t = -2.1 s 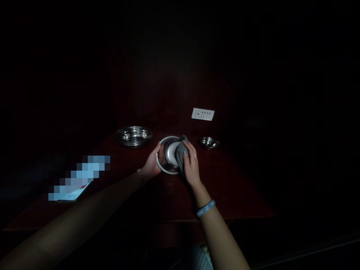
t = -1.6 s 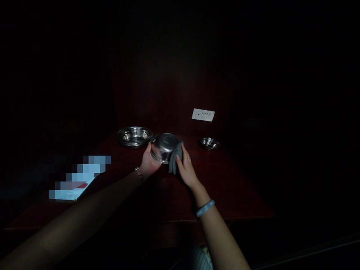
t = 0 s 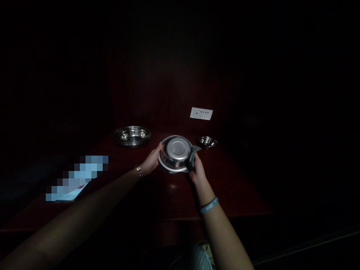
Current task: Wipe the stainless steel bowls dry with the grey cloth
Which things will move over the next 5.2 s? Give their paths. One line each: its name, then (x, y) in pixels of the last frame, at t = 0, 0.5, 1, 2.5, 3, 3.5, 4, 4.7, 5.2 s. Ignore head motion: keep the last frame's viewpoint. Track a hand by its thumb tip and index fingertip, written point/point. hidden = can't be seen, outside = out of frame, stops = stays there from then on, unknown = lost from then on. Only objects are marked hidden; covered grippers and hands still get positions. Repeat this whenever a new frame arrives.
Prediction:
stainless steel bowl: (176, 153) (181, 149) (183, 148) (182, 148) (183, 149) (182, 148) (183, 149) stops
grey cloth: (193, 157) (195, 158) (197, 157) hidden hidden (198, 156) stops
left hand: (162, 143)/(168, 141) (163, 143)/(174, 144) (167, 149)/(173, 152) (168, 150)/(174, 159) (170, 149)/(174, 157) (168, 149)/(170, 151) (169, 151)/(171, 151) (170, 151)/(172, 153) (170, 151)/(171, 156)

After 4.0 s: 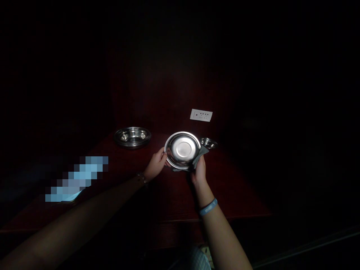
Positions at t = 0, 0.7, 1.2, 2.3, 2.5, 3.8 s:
left hand: (169, 152)/(171, 152) (169, 152)/(172, 154) (170, 152)/(171, 157) (170, 154)/(167, 154) (169, 154)/(166, 155) (167, 152)/(166, 157)

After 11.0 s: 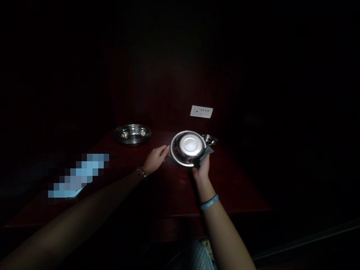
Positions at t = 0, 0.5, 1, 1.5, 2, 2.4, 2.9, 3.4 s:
stainless steel bowl: (188, 148) (186, 149) (186, 148) (187, 148) (189, 149) (188, 148) (185, 146) (180, 145)
grey cloth: (204, 155) (202, 155) (202, 154) (203, 154) (204, 156) (201, 154) (197, 153) (194, 152)
left hand: (169, 147)/(169, 155) (169, 150)/(168, 157) (169, 150)/(165, 159) (169, 147)/(167, 156) (170, 147)/(169, 153) (169, 144)/(170, 156) (165, 143)/(165, 146) (166, 144)/(165, 142)
right hand: (206, 147)/(199, 145) (204, 147)/(199, 144) (205, 146)/(199, 144) (206, 148)/(200, 145) (205, 149)/(200, 148) (206, 147)/(199, 146) (202, 145)/(197, 148) (196, 145)/(193, 142)

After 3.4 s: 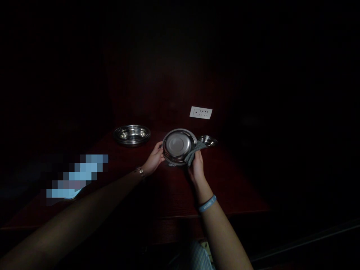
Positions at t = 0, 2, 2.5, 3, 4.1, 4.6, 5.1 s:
stainless steel bowl: (179, 146) (171, 157) (179, 148) (175, 147) (175, 156) (181, 151) (176, 149)
grey cloth: (193, 153) (189, 157) (191, 154) (187, 158) hidden (195, 157) (190, 157)
left hand: (165, 145)/(165, 143) (164, 141)/(167, 142) (166, 143)/(170, 146) (167, 144)/(166, 141) (171, 151)/(170, 140) (174, 154)/(168, 144) (170, 148)/(166, 136)
right hand: (195, 146)/(192, 143) (188, 146)/(182, 147) (195, 145)/(189, 145) (191, 148)/(188, 152) unknown

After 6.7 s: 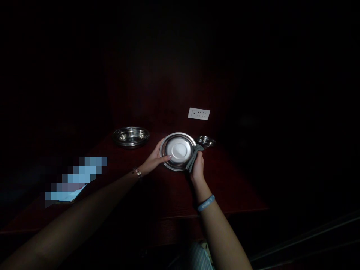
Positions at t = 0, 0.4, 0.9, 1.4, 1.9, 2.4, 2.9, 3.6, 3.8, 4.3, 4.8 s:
stainless steel bowl: (178, 151) (177, 156) (178, 156) (179, 152) (177, 155) (173, 159) (179, 153) (175, 153) (174, 156) (174, 159) (178, 153)
left hand: (173, 156)/(169, 136) (170, 159)/(170, 136) (171, 155)/(171, 139) (172, 153)/(170, 142) (170, 153)/(171, 140) (169, 157)/(172, 141) (172, 158)/(171, 145) stops

